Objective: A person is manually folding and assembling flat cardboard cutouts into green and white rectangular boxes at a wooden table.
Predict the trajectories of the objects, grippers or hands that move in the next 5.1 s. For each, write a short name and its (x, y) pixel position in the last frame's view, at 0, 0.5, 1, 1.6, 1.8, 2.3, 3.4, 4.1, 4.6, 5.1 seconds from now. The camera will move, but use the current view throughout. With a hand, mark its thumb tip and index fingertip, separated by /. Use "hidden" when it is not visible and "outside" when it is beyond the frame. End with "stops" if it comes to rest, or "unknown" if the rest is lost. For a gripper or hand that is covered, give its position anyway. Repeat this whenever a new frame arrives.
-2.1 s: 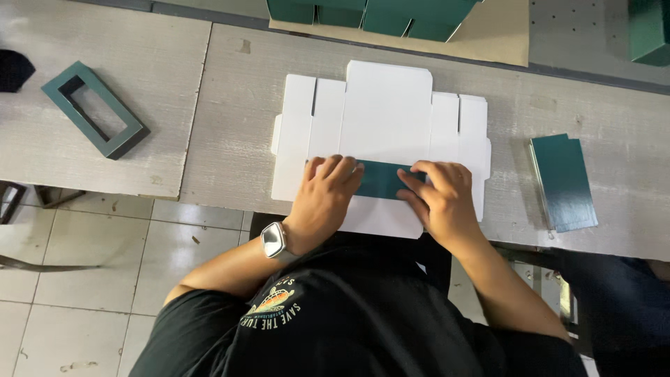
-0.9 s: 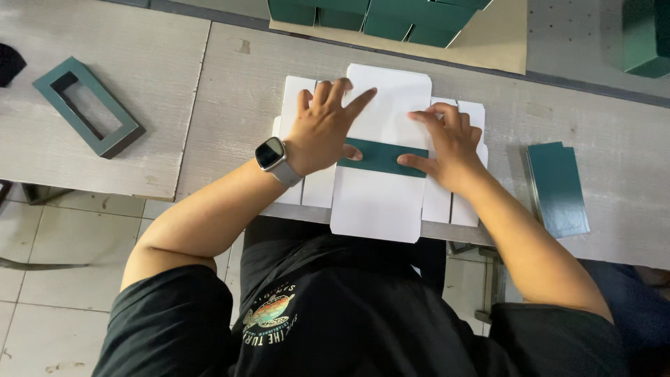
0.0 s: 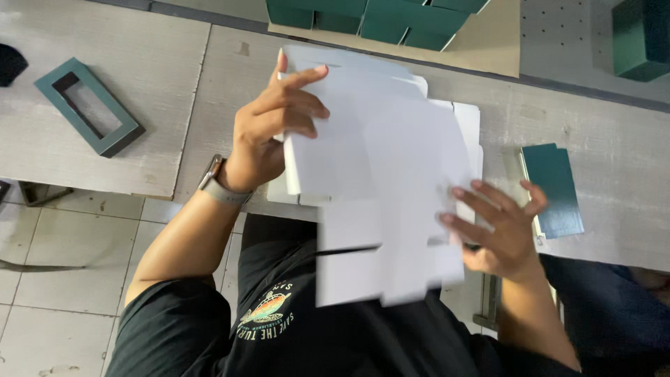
green and white cardboard box blank: (389, 173) (396, 148) (390, 148) (390, 145) (388, 147) (388, 147) (370, 141) (376, 135) (374, 139) (369, 146)
left hand: (305, 115)/(307, 142) (320, 241)/(352, 156) (345, 208)/(335, 148) (384, 186)/(382, 144) (370, 203)/(370, 180) (371, 207)/(359, 199) (354, 247)/(351, 202) (346, 252)/(349, 201) (350, 228)/(350, 199) (321, 220)/(346, 213)
right hand: (446, 216)/(445, 212) (433, 204)/(425, 193) (422, 205)/(419, 201) (393, 192)/(419, 151) (385, 207)/(399, 190) (387, 212)/(396, 202) (387, 203)/(374, 201) (314, 160)/(294, 164) (413, 177)/(360, 173) (457, 186)/(483, 140)

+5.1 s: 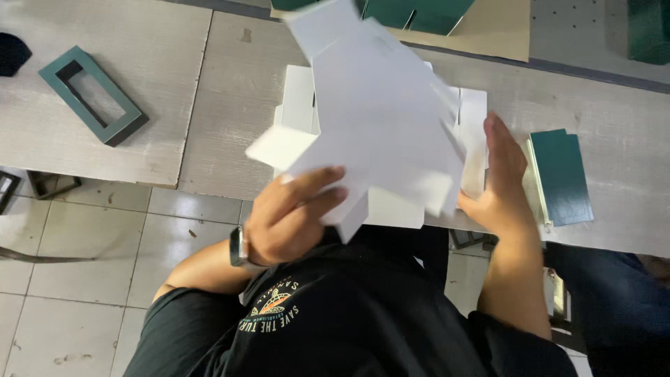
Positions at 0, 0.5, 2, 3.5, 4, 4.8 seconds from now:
green and white cardboard box blank: (372, 131) (375, 149) (374, 144) (376, 135) (376, 132) (378, 139)
left hand: (322, 204)/(347, 198) (303, 148)/(299, 128) (323, 180)/(304, 123) (347, 160)/(328, 149) (348, 168)/(322, 123) (352, 184)/(350, 175)
right hand: (462, 173)/(489, 124) (425, 200)/(417, 191) (417, 190)/(410, 179) (405, 158)/(428, 154) (393, 158)/(440, 108) (393, 189)/(398, 174)

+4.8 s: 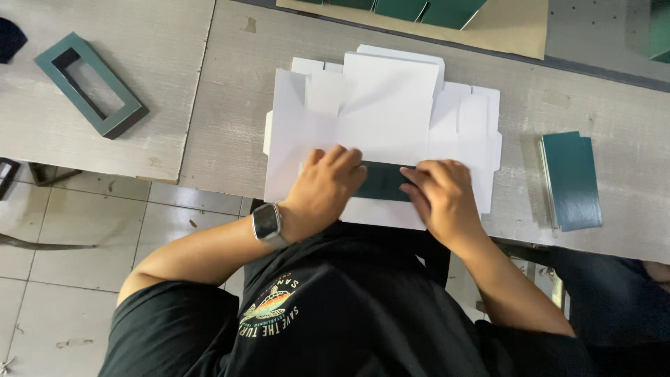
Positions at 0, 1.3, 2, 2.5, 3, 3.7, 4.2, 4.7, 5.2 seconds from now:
green and white cardboard box blank: (385, 141) (424, 144) (390, 140) (392, 142) (391, 140) (390, 138) (379, 120) stops
left hand: (357, 187)/(355, 178) (338, 134)/(347, 147) (360, 169)/(351, 88) (369, 213)/(382, 188) (370, 241)/(367, 200) (380, 180)/(383, 171) (360, 240)/(360, 201) (357, 245)/(355, 203) (351, 241)/(352, 202)
right hand: (399, 193)/(404, 177) (473, 194)/(496, 186) (404, 174)/(470, 107) (387, 214)/(399, 198) (393, 230)/(403, 202) (400, 184)/(416, 157) (397, 217)/(389, 208) (333, 189)/(296, 159) (365, 179)/(346, 193)

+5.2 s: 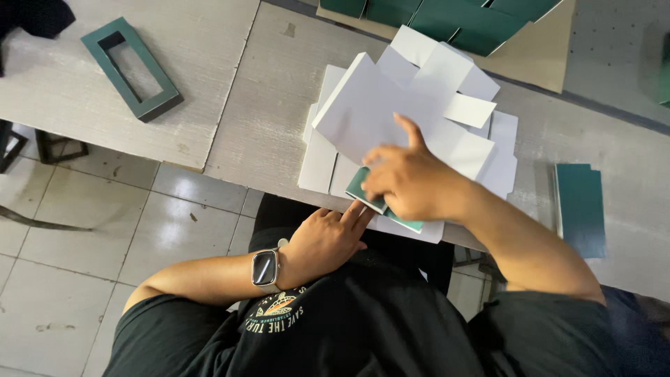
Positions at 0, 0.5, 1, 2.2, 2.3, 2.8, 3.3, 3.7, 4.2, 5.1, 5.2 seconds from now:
green and white cardboard box blank: (406, 133) (408, 134) (404, 173) (412, 185) (412, 186) (413, 184) (413, 185) (414, 184) (419, 169) (424, 166) (421, 164)
left hand: (366, 244)/(372, 205) (368, 245)/(368, 203) (341, 222)/(342, 192) (377, 197)/(385, 198) (377, 198)/(385, 199) (343, 222)/(389, 195) (343, 227)/(387, 196) (360, 224)/(390, 195) (381, 206)/(390, 196) (394, 193)/(387, 173) (391, 195)/(387, 190)
right hand: (389, 184)/(369, 196) (478, 68)/(479, 69) (484, 214)/(479, 197) (440, 215)/(436, 219) (438, 214)/(434, 217) (447, 230)/(437, 212) (443, 212)/(442, 217) (449, 232)/(437, 213) (447, 220)/(438, 212) (447, 207)/(467, 193) (446, 209)/(446, 205)

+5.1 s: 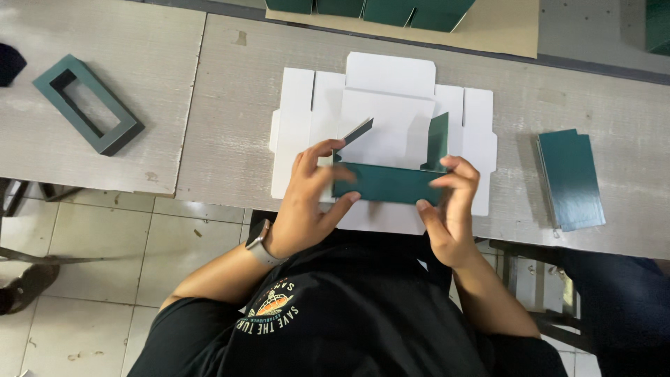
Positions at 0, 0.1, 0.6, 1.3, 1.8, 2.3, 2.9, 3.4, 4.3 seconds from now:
green and white cardboard box blank: (387, 159) (385, 157) (384, 158) (384, 240) (386, 167) (389, 166) (387, 175) (367, 164) (399, 190)
left hand: (359, 192)/(348, 173) (358, 194)/(352, 189) (358, 195)/(351, 195) (340, 294)/(317, 281) (369, 207)/(366, 212) (368, 206)/(358, 206) (354, 206)/(345, 207) (384, 219)/(358, 196) (353, 176)/(343, 167)
right hand: (420, 197)/(438, 180) (419, 199)/(420, 195) (411, 196)/(416, 195) (426, 314)/(453, 303) (380, 230)/(399, 227) (381, 231)/(389, 215) (414, 225)/(418, 203) (380, 220)/(373, 209) (429, 195)/(442, 183)

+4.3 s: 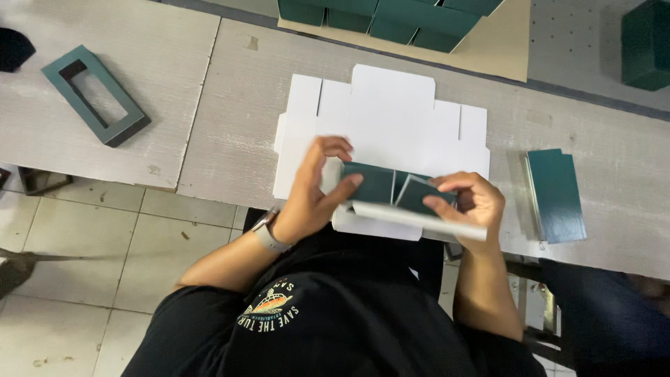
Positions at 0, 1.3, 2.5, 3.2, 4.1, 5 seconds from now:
green and white cardboard box blank: (400, 194) (402, 186) (393, 193) (385, 193) (384, 190) (391, 185)
left hand: (358, 177)/(348, 168) (356, 199)/(333, 131) (356, 214)/(359, 207) (379, 218)/(386, 215) (382, 217)/(374, 216) (390, 211)/(382, 210)
right hand: (427, 200)/(440, 189) (433, 206)/(445, 202) (421, 226)/(426, 218) (397, 232)/(407, 231) (387, 233)/(396, 224) (402, 224)/(399, 213)

